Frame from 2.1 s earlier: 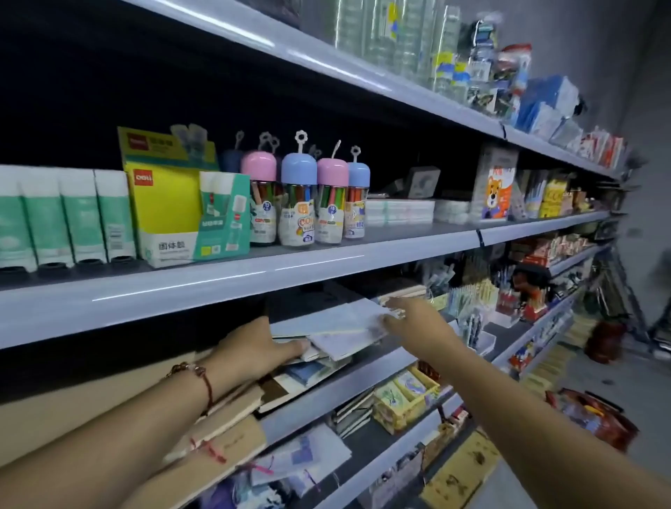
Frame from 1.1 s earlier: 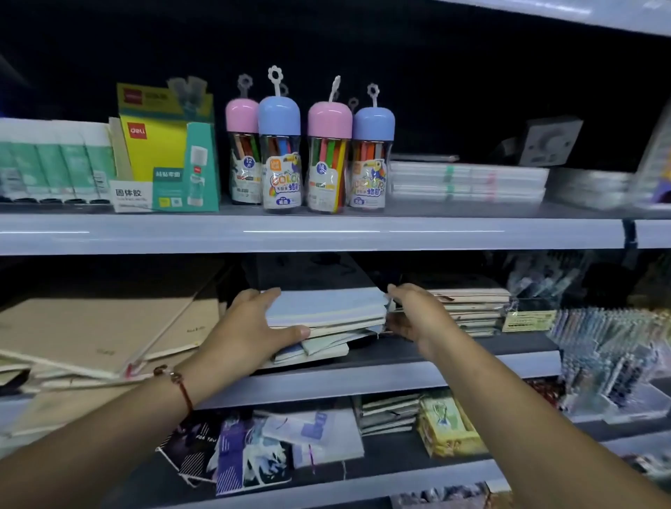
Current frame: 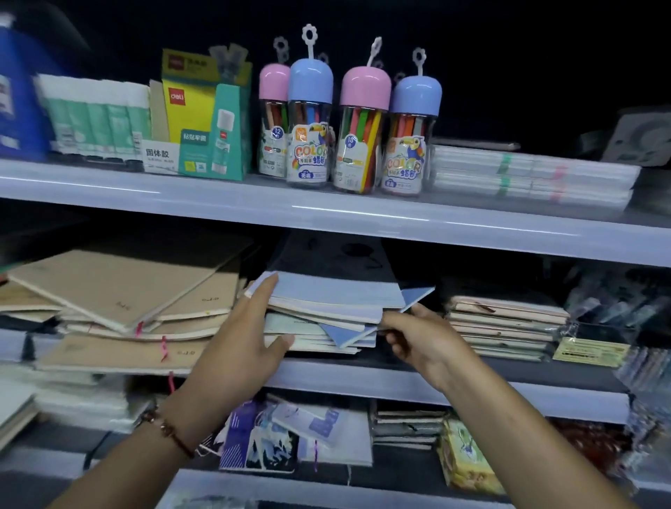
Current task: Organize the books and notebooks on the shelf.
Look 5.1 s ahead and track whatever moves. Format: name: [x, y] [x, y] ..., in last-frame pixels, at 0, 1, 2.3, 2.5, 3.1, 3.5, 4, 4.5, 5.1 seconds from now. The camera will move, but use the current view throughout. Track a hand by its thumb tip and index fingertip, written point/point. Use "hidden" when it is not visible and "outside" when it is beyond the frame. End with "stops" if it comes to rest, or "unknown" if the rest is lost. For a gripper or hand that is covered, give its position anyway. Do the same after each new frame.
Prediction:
stack of pale blue notebooks: [330, 294] [309, 295] [293, 293] [302, 289] [305, 283] [298, 278] [300, 281] [291, 280] [290, 279]
left hand: [294, 333]/[277, 271] [289, 351]/[258, 270] [272, 347]/[265, 267] [270, 337]/[266, 262] [286, 313]/[256, 273] [278, 303]/[251, 265] [283, 293]/[254, 268] [266, 289]/[248, 274] [269, 279]/[253, 280]
right hand: [373, 322]/[381, 314] [375, 314]/[364, 302] [319, 367]/[351, 273] [334, 345]/[350, 271] [327, 330]/[352, 275] [333, 325]/[349, 296] [333, 314]/[343, 281] [335, 313]/[345, 275] [314, 304]/[340, 296]

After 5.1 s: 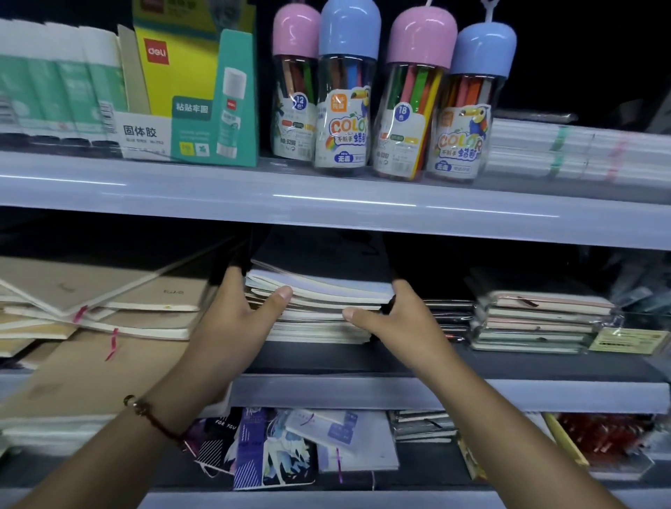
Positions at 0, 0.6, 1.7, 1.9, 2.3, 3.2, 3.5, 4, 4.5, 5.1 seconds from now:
stack of tan notebooks with ribbon bookmarks: [100, 299] [100, 299] [100, 299] [100, 299] [100, 299] [100, 299] [100, 299] [71, 316] [90, 306] [88, 305]
left hand: [290, 286]/[269, 286] [279, 270]/[263, 268] [275, 254]/[269, 267] [280, 287]/[251, 285] [282, 286]/[245, 289] [259, 296]/[233, 263] [65, 378]/[54, 306] [3, 430]/outside [48, 377]/[38, 300] [52, 373]/[60, 322]
right hand: [343, 310]/[370, 299] [356, 293]/[365, 279] [373, 269]/[372, 293] [355, 297]/[388, 312] [354, 301]/[375, 287] [369, 293]/[382, 279] [211, 379]/[234, 317] [119, 423]/[206, 325] [131, 380]/[157, 309] [133, 395]/[154, 306]

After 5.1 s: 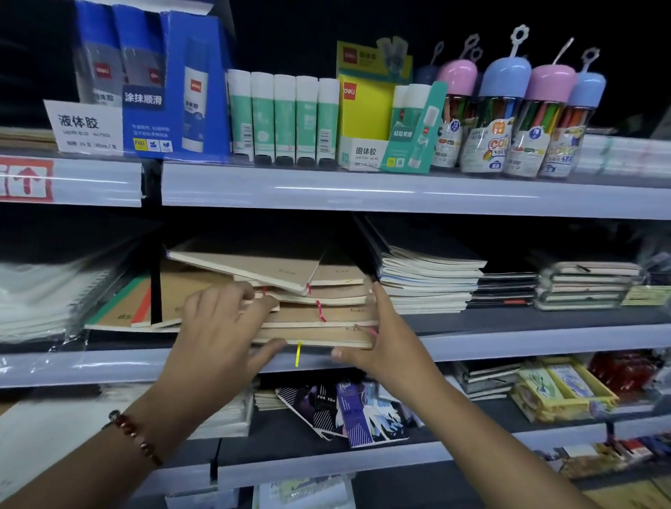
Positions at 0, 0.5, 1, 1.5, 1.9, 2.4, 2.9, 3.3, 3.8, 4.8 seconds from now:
stack of tan notebooks with ribbon bookmarks: [299, 285] [311, 282] [314, 279] [309, 272] [300, 268] [305, 270] stops
stack of brown kraft notebooks with dark spines: [168, 294] [168, 294] [168, 294] [168, 294] [168, 294] [168, 294] [168, 294] [196, 278] [185, 279] [186, 276]
left hand: [281, 339]/[265, 303] [311, 329]/[314, 277] [302, 324]/[314, 269] [288, 309]/[324, 257] [273, 287]/[209, 243] [276, 296]/[242, 251] [268, 305]/[234, 234] [257, 307]/[237, 303] [242, 290]/[235, 286] [241, 304]/[224, 265]
right hand: [337, 352]/[361, 281] [355, 325]/[378, 287] [355, 320]/[372, 304] [363, 299]/[379, 300] [354, 298]/[368, 285] [349, 280]/[360, 278] [345, 290]/[368, 274] [293, 308]/[298, 258] [296, 270]/[297, 236] [294, 301]/[295, 261]

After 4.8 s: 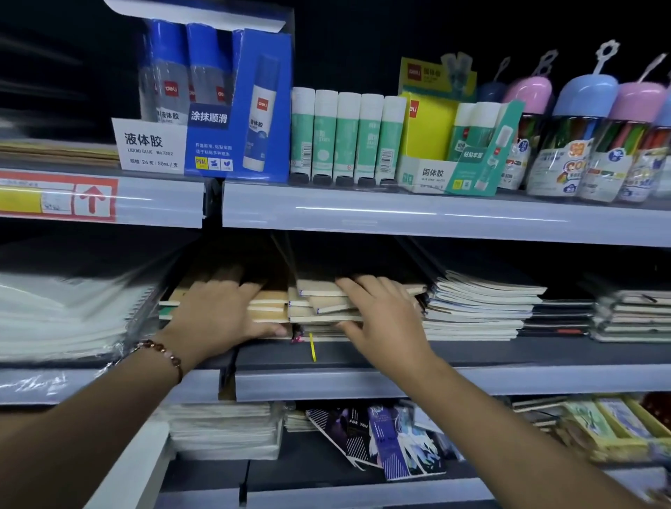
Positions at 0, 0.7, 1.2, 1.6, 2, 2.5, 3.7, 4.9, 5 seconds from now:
left hand: [290, 328]/[265, 282] [315, 294]/[290, 298] [331, 326]/[309, 276] [329, 306]/[297, 273] [330, 298]/[291, 299] [315, 298]/[300, 310] [339, 308]/[323, 277] [326, 309]/[308, 274] [322, 306]/[305, 275]
right hand: [339, 324]/[340, 281] [396, 306]/[416, 282] [399, 314]/[420, 280] [388, 322]/[416, 278] [398, 301]/[414, 284] [421, 293]/[418, 287] [399, 328]/[402, 297] [412, 305]/[414, 291] [416, 305]/[415, 290]

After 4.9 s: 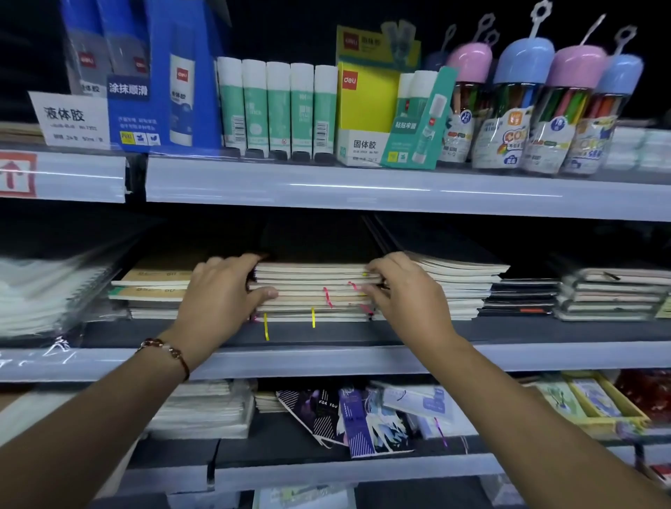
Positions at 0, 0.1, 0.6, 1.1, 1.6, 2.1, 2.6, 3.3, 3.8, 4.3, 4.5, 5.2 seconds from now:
stack of brown kraft notebooks with dark spines: [178, 273] [178, 273] [178, 273] [178, 273] [195, 273] [205, 274] [197, 274] [187, 279] stops
plastic-wrapped stack of white spiral notebooks: [50, 281] [50, 281] [50, 281] [50, 281] [50, 281] [50, 281] [50, 281] [50, 281] [50, 281] [50, 281] [43, 280] [71, 283]
left hand: [280, 289]/[263, 255] [276, 287]/[260, 256] [282, 305]/[256, 265] [261, 303]/[240, 256] [166, 299]/[165, 279] [177, 292]/[165, 280] [163, 296]/[169, 276] [186, 334]/[182, 305] outside outside outside outside
right hand: [366, 285]/[368, 271] [371, 285]/[370, 269] [356, 304]/[365, 266] [356, 306]/[367, 266] [210, 295]/[233, 280] [233, 284]/[243, 287] [216, 321]/[215, 296] [193, 350]/[226, 309] [122, 359]/[129, 297] outside outside/[7, 264] outside/[73, 260]

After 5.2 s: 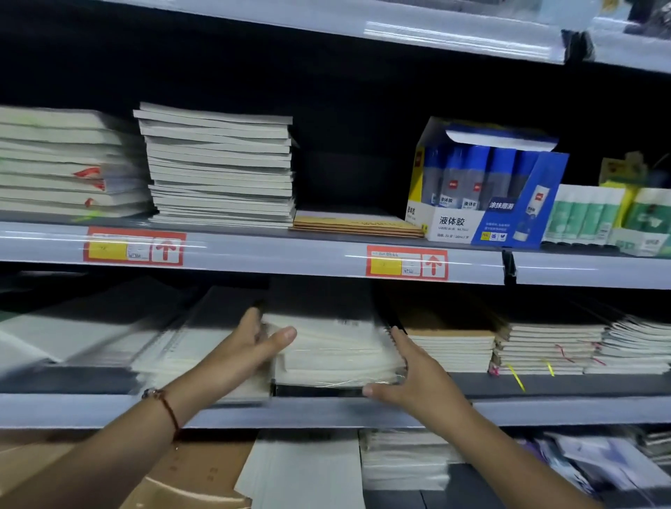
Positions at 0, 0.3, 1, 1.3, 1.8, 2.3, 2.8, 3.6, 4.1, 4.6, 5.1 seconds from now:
left hand: [293, 330]/[269, 310] [320, 387]/[279, 307] [308, 353]/[286, 310] [311, 343]/[282, 309] [308, 304]/[298, 304] [322, 335]/[297, 312] [312, 337]/[297, 301] [312, 348]/[290, 323] [315, 353]/[292, 308] [317, 322]/[299, 330] [319, 333]/[292, 327]
right hand: [361, 390]/[391, 322] [361, 371]/[396, 317] [365, 353]/[378, 302] [363, 339]/[380, 312] [381, 320]/[382, 322] [380, 334]/[386, 316] [381, 333]/[384, 317] [384, 344]/[386, 316] [387, 344]/[390, 316] [390, 330]/[390, 317] [389, 339]/[390, 317]

